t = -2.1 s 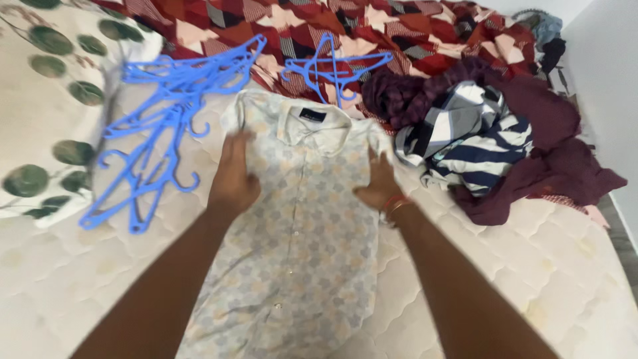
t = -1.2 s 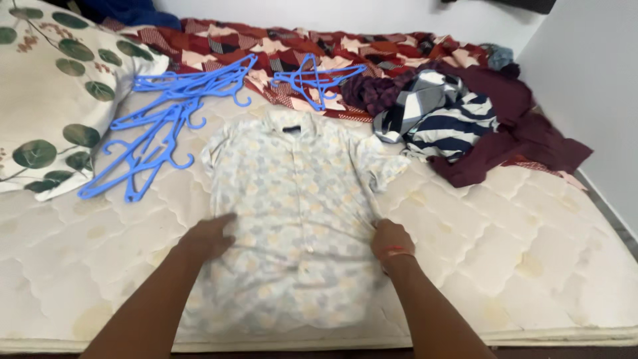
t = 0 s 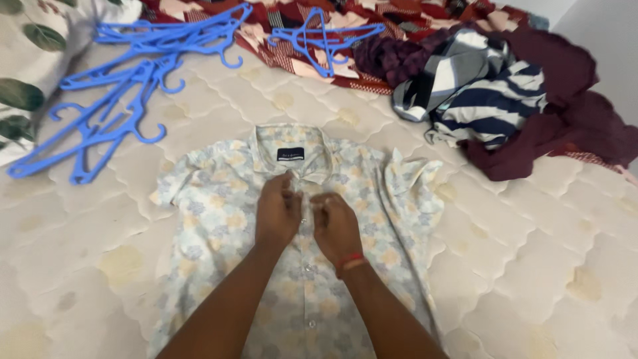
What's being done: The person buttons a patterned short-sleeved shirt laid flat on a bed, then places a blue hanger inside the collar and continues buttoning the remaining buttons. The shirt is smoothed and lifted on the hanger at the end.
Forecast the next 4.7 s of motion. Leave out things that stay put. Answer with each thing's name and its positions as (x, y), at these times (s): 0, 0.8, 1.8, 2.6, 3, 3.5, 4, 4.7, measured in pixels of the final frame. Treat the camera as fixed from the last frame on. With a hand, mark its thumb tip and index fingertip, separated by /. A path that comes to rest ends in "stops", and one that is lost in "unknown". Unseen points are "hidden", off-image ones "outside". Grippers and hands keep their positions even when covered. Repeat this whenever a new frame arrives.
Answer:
left hand: (300, 191)/(291, 174) (288, 185)/(285, 188) (286, 185)/(286, 189) (286, 186)/(287, 186) (295, 186)/(286, 184) (294, 203)/(292, 202) (300, 240)/(292, 221) (301, 221)/(302, 219)
right hand: (318, 206)/(314, 205) (294, 185)/(296, 185) (293, 186)/(296, 188) (296, 180)/(299, 187) (328, 172)/(322, 177) (297, 196)/(308, 177) (310, 239)/(309, 226) (312, 224)/(310, 225)

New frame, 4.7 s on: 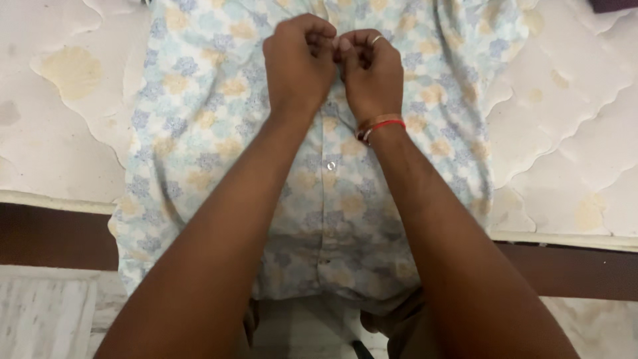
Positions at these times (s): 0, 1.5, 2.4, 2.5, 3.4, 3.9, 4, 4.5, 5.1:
pale floral short-sleeved shirt: (331, 105) (333, 110) (324, 103) (327, 97) (319, 91) (325, 98) (329, 104) (334, 106) (331, 99)
left hand: (328, 35)/(330, 32) (333, 43)/(329, 24) (179, 26)/(181, 24) (193, 31)/(186, 18) (267, 54)/outside (340, 104)/(325, 73) (340, 125)/(325, 96) (329, 107)/(321, 96) (326, 88)/(319, 97)
right hand: (344, 42)/(340, 45) (344, 36)/(331, 51) (435, 40)/(450, 22) (432, 41)/(461, 16) (351, 76)/(392, 28) (349, 84)/(364, 52) (348, 98)/(351, 82) (343, 109)/(340, 98) (339, 91)/(339, 95)

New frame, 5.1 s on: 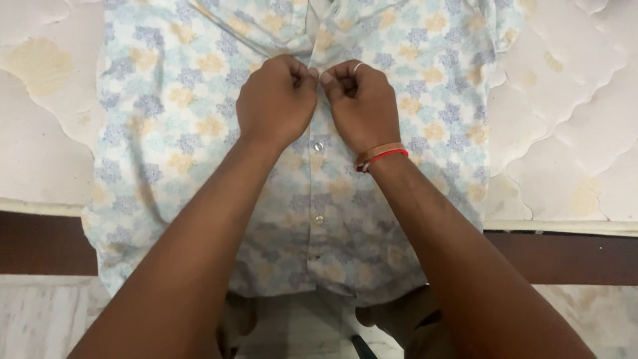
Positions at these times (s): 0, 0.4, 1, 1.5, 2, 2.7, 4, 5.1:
pale floral short-sleeved shirt: (318, 85) (316, 90) (319, 91) (319, 89) (321, 90) (321, 88) (312, 105) (317, 108)
left hand: (312, 73)/(306, 83) (311, 79)/(308, 84) (314, 77)/(307, 84) (313, 79)/(308, 80) (318, 77)/(306, 75) (313, 76)/(313, 74) (227, 39)/(213, 13) (241, 40)/outside
right hand: (325, 77)/(326, 80) (323, 76)/(325, 85) (327, 78)/(328, 83) (324, 80)/(327, 86) (322, 65)/(326, 89) (322, 61)/(326, 85) (401, 28)/(409, 21) (357, 47)/outside

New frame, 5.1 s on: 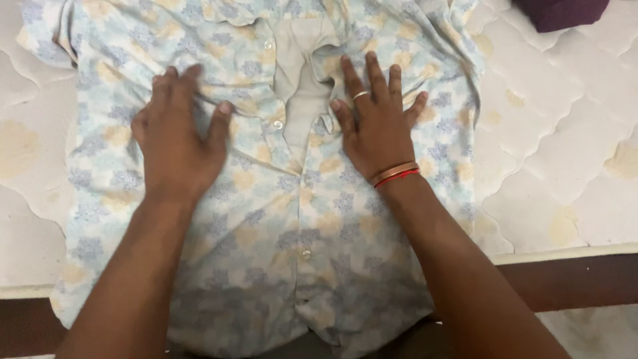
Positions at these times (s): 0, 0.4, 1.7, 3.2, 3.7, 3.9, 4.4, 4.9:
pale floral short-sleeved shirt: (302, 160) (302, 152) (308, 84) (314, 107) (318, 102) stops
left hand: (227, 108)/(196, 69) (245, 103)/(217, 58) (297, 106)/(284, 64) (320, 125)/(310, 111) (319, 121)/(313, 120) (317, 117)/(312, 118) (321, 120)/(316, 123) (323, 132)/(327, 125)
right hand: (334, 103)/(344, 61) (335, 97)/(338, 60) (340, 51)/(339, 3) (332, 128)/(334, 112) (326, 120)/(327, 122) (325, 117)/(327, 124) (329, 117)/(328, 123) (328, 108)/(325, 121)

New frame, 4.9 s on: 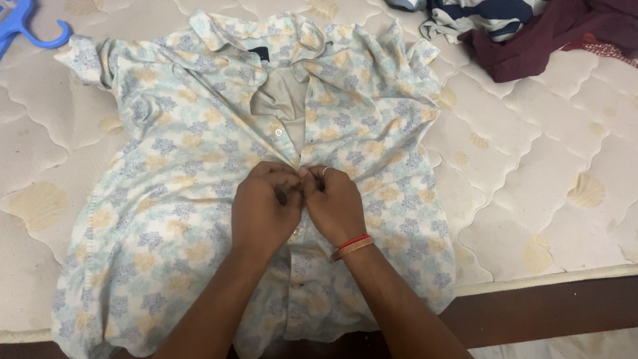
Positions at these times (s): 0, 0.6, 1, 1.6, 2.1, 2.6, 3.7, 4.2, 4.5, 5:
pale floral short-sleeved shirt: (293, 163) (293, 161) (291, 162) (291, 161) (292, 161) (290, 169) (291, 169) (278, 172) (274, 154) (275, 126)
left hand: (297, 190)/(301, 184) (296, 183)/(287, 171) (294, 179)/(283, 166) (293, 180)/(290, 167) (294, 173)/(288, 165) (252, 157)/(256, 151) (211, 162)/(198, 145) (244, 170)/(244, 150) (245, 162)/(235, 146) (264, 161)/(233, 125)
right hand: (301, 169)/(301, 179) (300, 164)/(299, 184) (304, 165)/(306, 177) (291, 165)/(299, 177) (298, 162)/(301, 168) (321, 165)/(320, 158) (458, 145)/(481, 126) (286, 130)/(283, 106) (258, 77)/(265, 44) (276, 43)/(281, 15)

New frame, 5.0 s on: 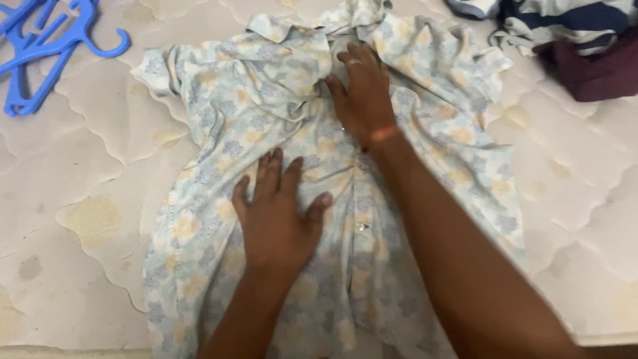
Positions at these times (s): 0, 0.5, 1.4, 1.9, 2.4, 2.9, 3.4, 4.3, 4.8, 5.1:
pale floral short-sleeved shirt: (334, 160) (351, 182) (359, 196) (360, 191) (359, 194) (361, 191) (365, 188) (363, 194) stops
left hand: (326, 197)/(296, 160) (297, 222)/(304, 168) (362, 222)/(353, 204) (371, 222)/(363, 207) (367, 222)/(354, 213) (371, 224)/(368, 216) (368, 222)/(362, 206) (375, 257)/(356, 254) (363, 245)/(363, 242) (367, 238)/(367, 237)
right hand: (334, 77)/(340, 50) (432, 192)/(456, 159) (394, 236)/(380, 213) (378, 219)/(374, 220) (376, 218)/(374, 223) (376, 212)/(371, 220) (379, 208)/(374, 215) (383, 236)/(386, 236) (369, 250)/(372, 241) (369, 249)/(376, 248)

